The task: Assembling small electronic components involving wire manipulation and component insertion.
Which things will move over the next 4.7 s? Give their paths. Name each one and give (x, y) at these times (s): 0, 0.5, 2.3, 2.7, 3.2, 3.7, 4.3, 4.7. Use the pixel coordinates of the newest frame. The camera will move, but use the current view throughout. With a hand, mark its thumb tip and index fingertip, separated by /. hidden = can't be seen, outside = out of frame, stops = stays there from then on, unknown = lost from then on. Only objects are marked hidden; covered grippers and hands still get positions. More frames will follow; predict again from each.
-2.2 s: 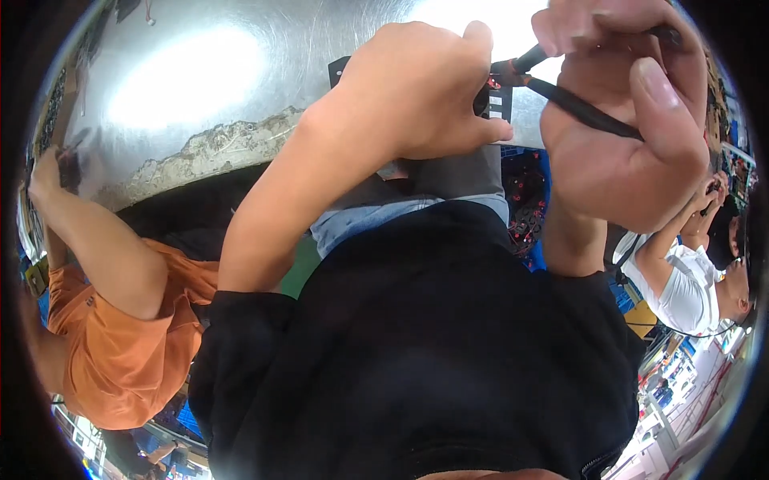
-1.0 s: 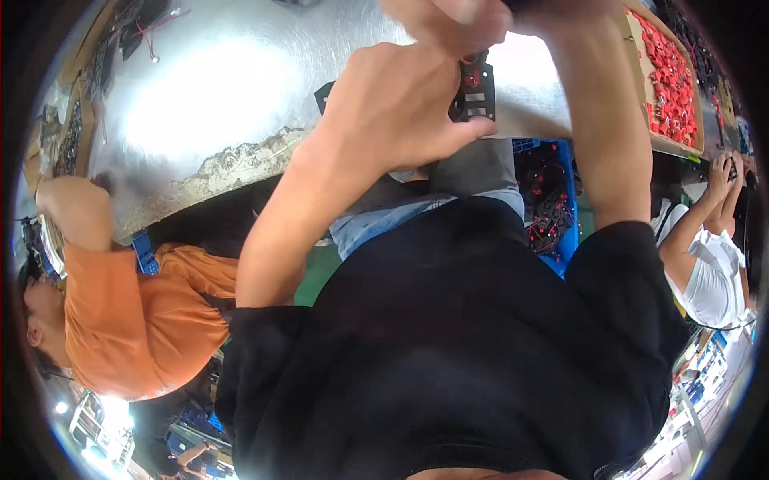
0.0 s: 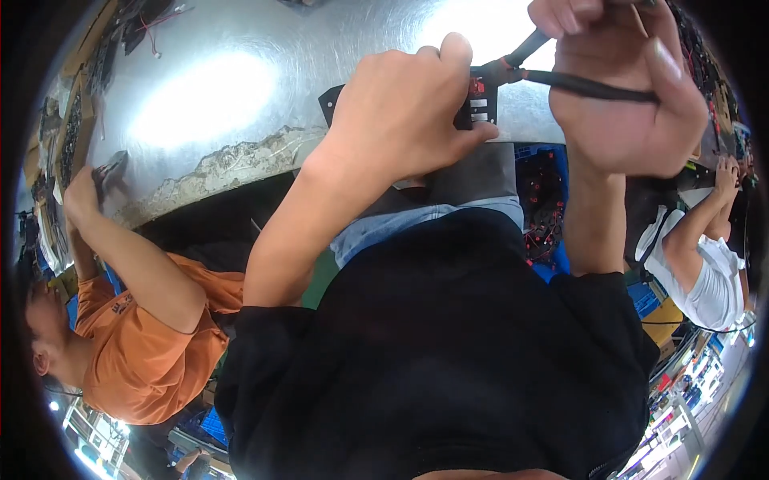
black-handled cutting pliers: (543, 65) (557, 82) (520, 72) (530, 54) (534, 46) (519, 51) (597, 66) (534, 40)
black plastic fan panel: (415, 98) (416, 96) (412, 99) (417, 98) (416, 103) (415, 105) (414, 97) (488, 80)
left hand: (486, 125)/(442, 72) (483, 121)/(439, 68) (483, 109)/(435, 65) (489, 117)/(440, 70) (490, 121)/(445, 73) (491, 123)/(448, 74) (478, 119)/(438, 69) (545, 116)/(460, 63)
right hand: (666, 25)/outside (691, 77)/outside (688, 67)/(659, 17) (676, 40)/outside unknown

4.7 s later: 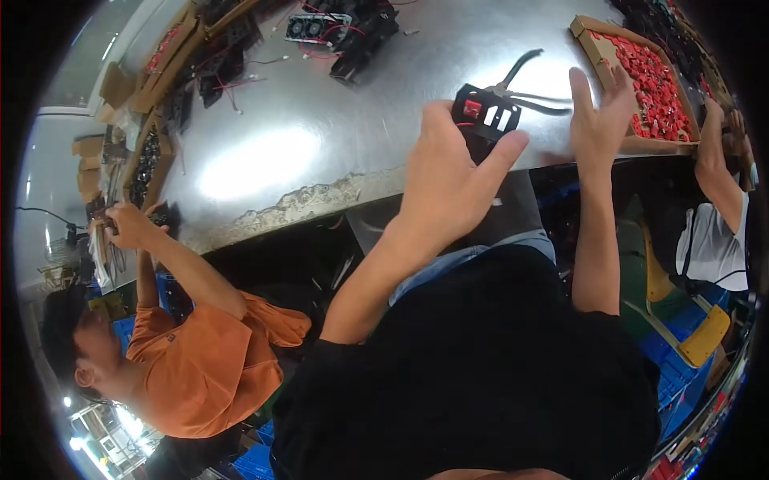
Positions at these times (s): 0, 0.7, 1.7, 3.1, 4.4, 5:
black plastic fan panel: (363, 50) (359, 40) (571, 153) (493, 146) (483, 178) (460, 176)
red connector with metal pins: hidden hidden hidden (519, 144) (490, 165) (475, 161)
left hand: (523, 141)/(462, 118) (354, 67)/(330, 57) (519, 153)/(532, 118) (501, 186)/(495, 137) (471, 197)/(466, 151) (461, 197)/(454, 157)
right hand: (588, 73)/(612, 62) (622, 251)/(627, 225) (540, 164)/(533, 145) (528, 151)/(527, 126) (490, 131)/(505, 183) (490, 175)/(482, 147)

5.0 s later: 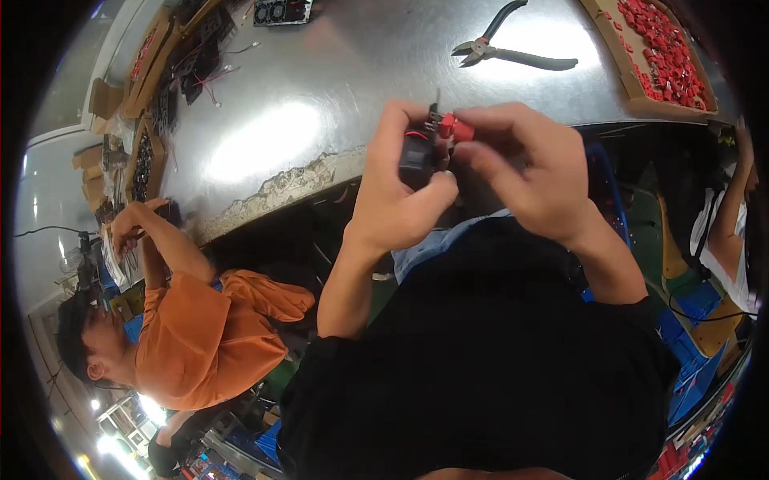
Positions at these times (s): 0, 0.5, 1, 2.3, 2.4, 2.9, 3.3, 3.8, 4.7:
black plastic fan panel: (423, 150) (415, 159) (431, 166) (412, 121) (415, 119) (401, 126) (392, 133) (394, 134) (408, 118)
red connector with metal pins: (454, 128) (443, 127) (453, 141) (422, 103) (421, 97) (422, 101) (417, 106) (411, 112) (445, 94)
left hand: (443, 169)/(434, 125) (442, 179)/(431, 131) (437, 177)/(427, 130) (414, 142)/(399, 101) (414, 142)/(398, 103) (407, 138)/(395, 106) (408, 138)/(393, 104) (443, 142)/(393, 117) (462, 123)/(417, 100)
right hand: (473, 144)/(461, 112) (462, 130)/(455, 111) (453, 109)/(471, 174) (445, 113)/(435, 97) (443, 111)/(436, 94) (454, 118)/(443, 96) (430, 103)/(420, 85) (480, 99)/(476, 81) (533, 75)/(523, 55)

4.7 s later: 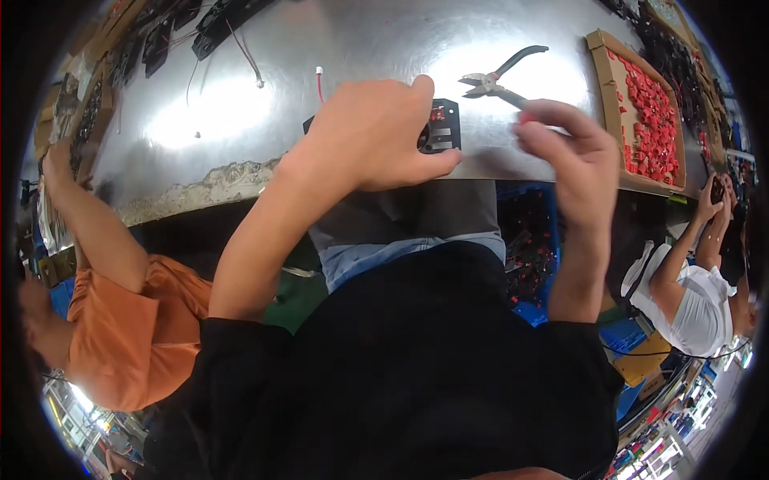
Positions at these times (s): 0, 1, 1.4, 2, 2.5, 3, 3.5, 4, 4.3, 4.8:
black-handled cutting pliers: (505, 82) (505, 82) (505, 82) (505, 82) (523, 66) (554, 59) (494, 152) (499, 150) (579, 128) (489, 110)
small red plastic cap: (526, 119) (447, 114) (447, 115) (446, 116) (457, 122) (453, 108) (445, 105) (444, 111) (455, 111) (452, 116)
left hand: (447, 151)/(405, 113) (452, 151)/(417, 115) (455, 152)/(416, 116) (456, 150)/(409, 96) (465, 155)/(416, 111) (462, 156)/(412, 108) (460, 155)/(406, 112) (459, 157)/(406, 111) (459, 157)/(409, 107) (465, 159)/(414, 116)
right hand: (536, 126)/(531, 102) (464, 120)/(452, 97) (462, 124)/(450, 101) (474, 130)/(463, 115) (521, 47)/(497, 22) (567, 27)/outside (489, 134)/(459, 104) (494, 147)/(473, 109) (721, 149)/(635, 83) (626, 53)/(489, 51)

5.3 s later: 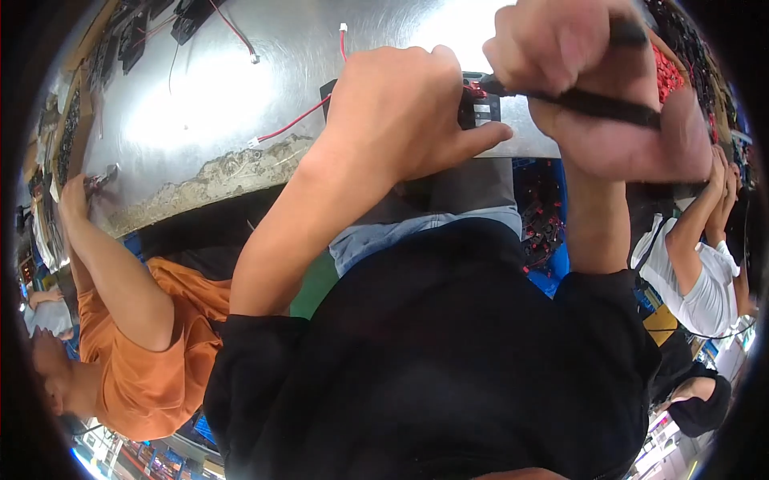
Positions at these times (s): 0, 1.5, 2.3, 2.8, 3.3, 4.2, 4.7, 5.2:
black-handled cutting pliers: (559, 91) (537, 103) outside (512, 31) (664, 117) (559, 81) (552, 75) (555, 75)
black plastic fan panel: (415, 103) (417, 101) (416, 75) (436, 89) (436, 99) (427, 109) stops
small red plastic cap: (475, 89) (480, 86) (466, 82) (459, 81) (473, 90) (493, 99) stops
left hand: (493, 131)/(432, 96) (499, 127)/(443, 91) (518, 105)/(504, 69) (485, 131)/(437, 95) (493, 133)/(430, 88) (505, 142)/(442, 102) (498, 140)/(441, 98) (500, 138)/(442, 98)

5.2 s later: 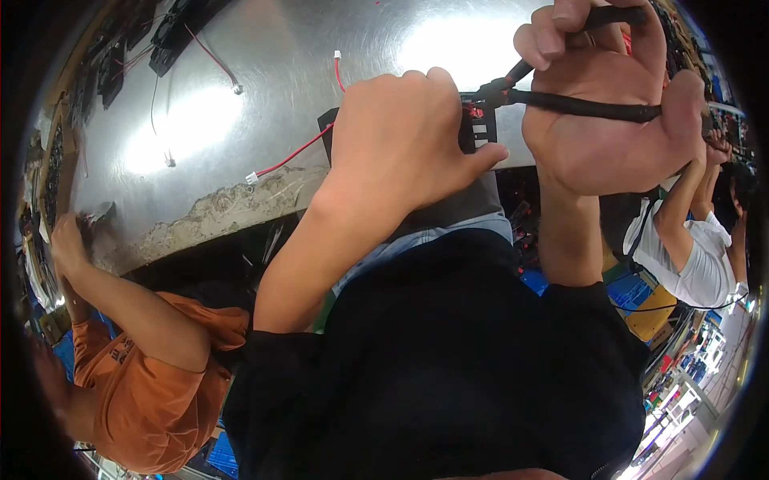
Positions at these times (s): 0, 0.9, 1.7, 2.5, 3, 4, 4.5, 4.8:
black-handled cutting pliers: (538, 86) (532, 96) (546, 76) (540, 63) (553, 88) (549, 108) (543, 107) (526, 84)
small red plastic cap: (476, 112) (477, 111) hidden (460, 100) stops
left hand: (485, 149)/(424, 115) (487, 147)/(424, 115) (495, 160)/(467, 100) (478, 142)/(409, 103) (489, 144)/(416, 112) (500, 145)/(416, 111) (499, 142)/(418, 109) (485, 142)/(418, 115)
right hand: (710, 104)/outside (661, 102)/(550, 27) (554, 37)/(526, 41) (678, 26)/outside (696, 65)/outside (696, 124)/(623, 23) (698, 114)/(643, 31) (654, 38)/(643, 15)

